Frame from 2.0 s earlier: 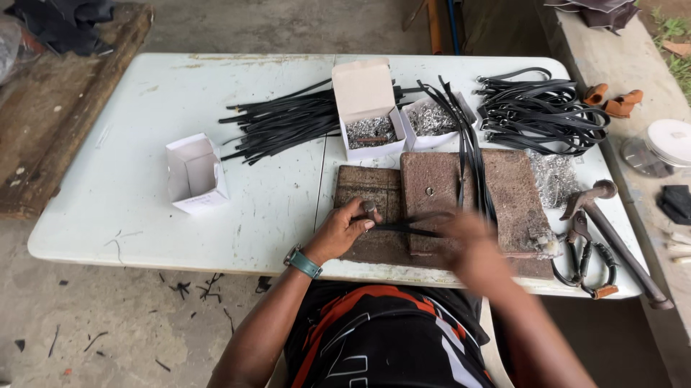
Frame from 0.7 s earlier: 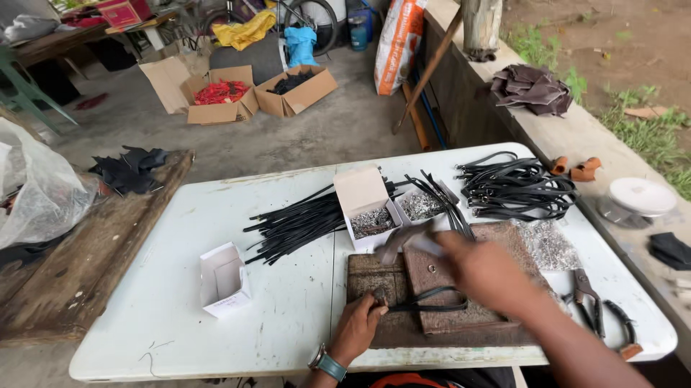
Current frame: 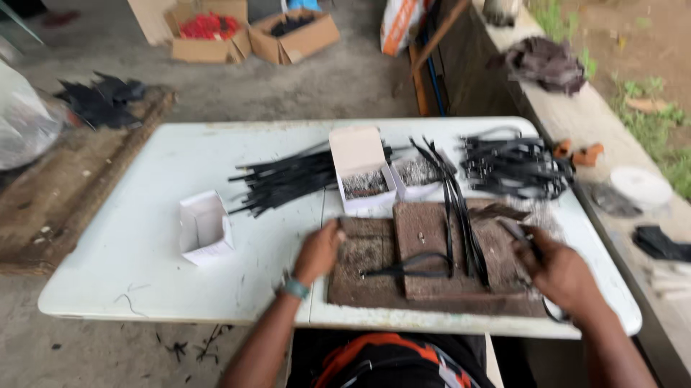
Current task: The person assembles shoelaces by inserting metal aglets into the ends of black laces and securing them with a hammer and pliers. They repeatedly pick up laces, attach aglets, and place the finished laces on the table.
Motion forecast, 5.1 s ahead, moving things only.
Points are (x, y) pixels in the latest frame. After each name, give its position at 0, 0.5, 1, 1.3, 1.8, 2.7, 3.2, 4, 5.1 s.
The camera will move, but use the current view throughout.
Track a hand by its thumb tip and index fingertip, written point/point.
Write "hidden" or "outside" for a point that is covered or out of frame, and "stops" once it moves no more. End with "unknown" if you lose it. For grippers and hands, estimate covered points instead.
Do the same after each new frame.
claw hammer: (529, 244) (565, 256) (549, 258) stops
metal rivet punch: (338, 228) (324, 200) stops
black leather strap loop with ring: (410, 266) (410, 266) (418, 259) (436, 236) (427, 280) (552, 178) hidden hidden hidden
black leather strap: (449, 221) (449, 221) (449, 221) (449, 221) (449, 221) (449, 221) (449, 221) (449, 221) (445, 200)
left hand: (341, 238)/(341, 229) (365, 257)/(361, 242) (399, 263)/(402, 250) (426, 247)/(426, 223) (422, 279)/(424, 277) (386, 273)/(384, 262) (363, 273)/(361, 264) (393, 263)/(391, 258) (448, 253)/(443, 253)
right hand: (512, 247)/(521, 228) (549, 255)/(553, 239) (420, 279)/(425, 238) (429, 248)/(431, 225) (448, 286)/(440, 292) (548, 195)/(552, 183) (549, 261)/(548, 243) (550, 214)/(549, 215) (561, 208)/(562, 199)

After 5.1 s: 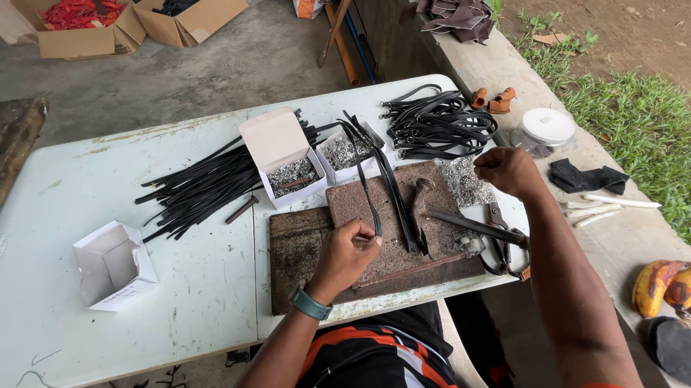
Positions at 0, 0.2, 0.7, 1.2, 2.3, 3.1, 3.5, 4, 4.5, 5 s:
black leather strap: (365, 189) (359, 189) (362, 181) (369, 186) (373, 192) (376, 199) (369, 205) (362, 207) (373, 260) (390, 227)
left hand: (378, 241)/(374, 242) (383, 243)/(374, 245) (382, 239)/(376, 232) (373, 237)/(374, 232) (387, 245)/(394, 222) (397, 246)/(400, 228) (397, 245)/(402, 237) (396, 244)/(397, 238) (355, 253)/(352, 249) (311, 256)/(311, 254)
right hand: (479, 173)/(479, 164) (479, 174)/(481, 168) (467, 189)/(467, 185) (421, 240)/(423, 234) (415, 248)/(398, 233) (415, 252)/(411, 236) (423, 248)/(419, 240) (418, 246)/(410, 235) (392, 269)/(388, 266) (502, 212)/(496, 207)

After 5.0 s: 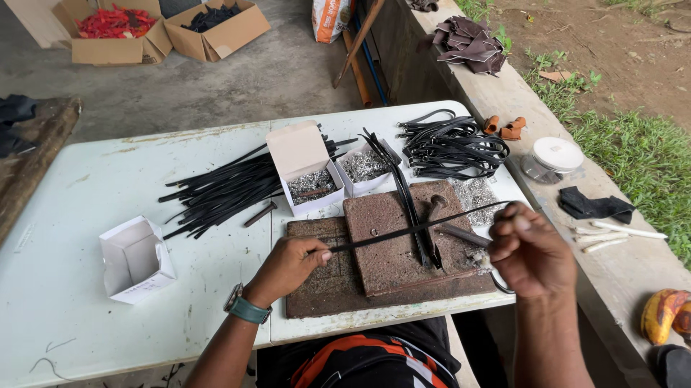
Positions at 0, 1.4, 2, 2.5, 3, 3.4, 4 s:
black leather strap: (416, 227) (423, 243) (404, 290) (437, 238) (393, 209) (430, 231) (458, 216)
left hand: (332, 259)/(331, 257) (366, 262)/(372, 268) (404, 277)/(410, 260) (349, 279)/(348, 272) (372, 245)/(371, 238) (409, 257)/(409, 252) (371, 232)/(373, 231)
right hand: (520, 221)/(514, 215) (491, 239)/(482, 233) (425, 287)/(417, 283) (554, 208)/(544, 203) (499, 237)/(498, 227) (422, 248)/(419, 243) (446, 236)/(447, 230)

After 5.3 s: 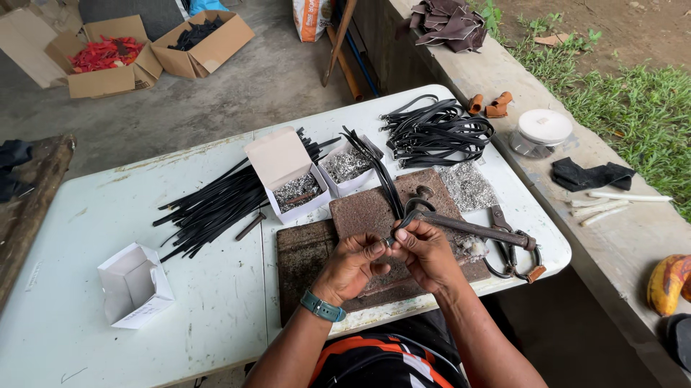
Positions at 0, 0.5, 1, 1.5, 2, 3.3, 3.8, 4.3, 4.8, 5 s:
black leather strap: (417, 207) (416, 207) (407, 211) (420, 219) (415, 225) (398, 197) (383, 223) (374, 225) (379, 217) (368, 225)
small metal ring: (387, 242) (388, 243) (384, 243) (379, 243) (379, 248) (365, 246) (363, 250) stops
left hand: (379, 244)/(383, 245) (378, 246)/(379, 242) (376, 247)/(377, 240) (374, 251)/(371, 241) (375, 250)/(373, 244) (364, 251)/(360, 245) (364, 254)/(361, 249) stops
right hand: (403, 230)/(398, 226) (401, 233)/(397, 227) (397, 237)/(392, 232) (394, 240)/(394, 233) (388, 250)/(388, 241) (384, 252)/(384, 244) (376, 252)/(386, 250) (372, 259)/(381, 256) (370, 260)/(377, 256) (371, 264)/(379, 262)

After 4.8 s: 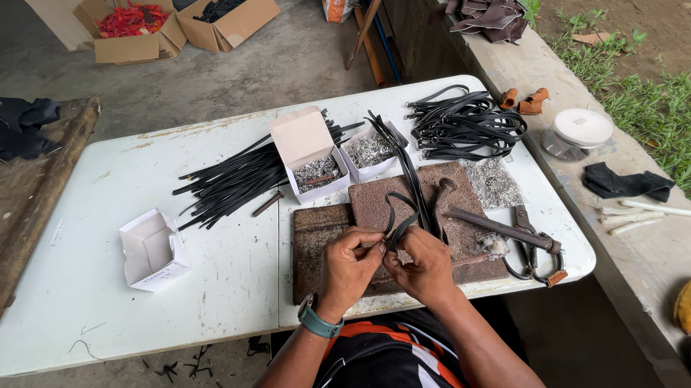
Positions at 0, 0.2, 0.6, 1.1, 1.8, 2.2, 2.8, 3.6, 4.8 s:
black leather strap: (402, 205) (389, 213) (387, 220) (446, 188) (410, 173) (405, 186) (397, 198) (413, 200) (386, 253)
small metal ring: (384, 241) (381, 243) (382, 246) (323, 228) (379, 225) (391, 238) (388, 240) (386, 250) hidden
left hand: (381, 245)/(381, 238) (379, 244)/(378, 239) (380, 250)/(376, 244) (328, 232)/(324, 223) (377, 232)/(371, 229) (387, 240)/(388, 236) (384, 244)/(380, 243) (385, 261)/(376, 261) (339, 270)/(335, 270)
right hand: (389, 248)/(397, 245) (389, 252)/(398, 251) (392, 253)/(404, 251) (560, 176)/(566, 170) (401, 255)/(404, 248) (398, 247)/(403, 238) (392, 245)/(399, 237) (397, 254)/(410, 245) (425, 248)/(428, 234)

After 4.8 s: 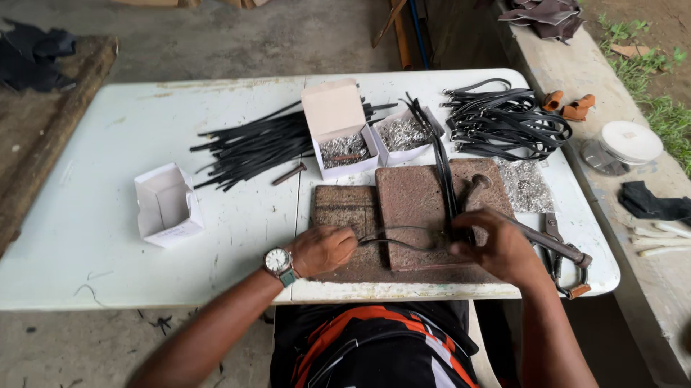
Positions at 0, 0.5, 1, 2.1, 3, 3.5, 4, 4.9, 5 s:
black leather strap: (405, 237) (363, 221) (398, 220) (382, 238) (389, 232) (373, 240) (404, 227) stops
left hand: (352, 248)/(348, 247) (344, 256)/(346, 250) (338, 256)/(345, 246) (346, 248)/(345, 246) (346, 248)/(344, 243) (347, 247)/(344, 244) (346, 252)/(346, 244) (336, 259)/(345, 246) (334, 259)/(344, 247)
right hand: (449, 238)/(453, 224) (366, 247)/(364, 235) (373, 261)/(355, 236) (356, 133)/(359, 139) (354, 132)/(355, 133) (355, 221)/(351, 226) (353, 239)/(348, 226) (352, 266)/(348, 258) (353, 269)/(347, 260)

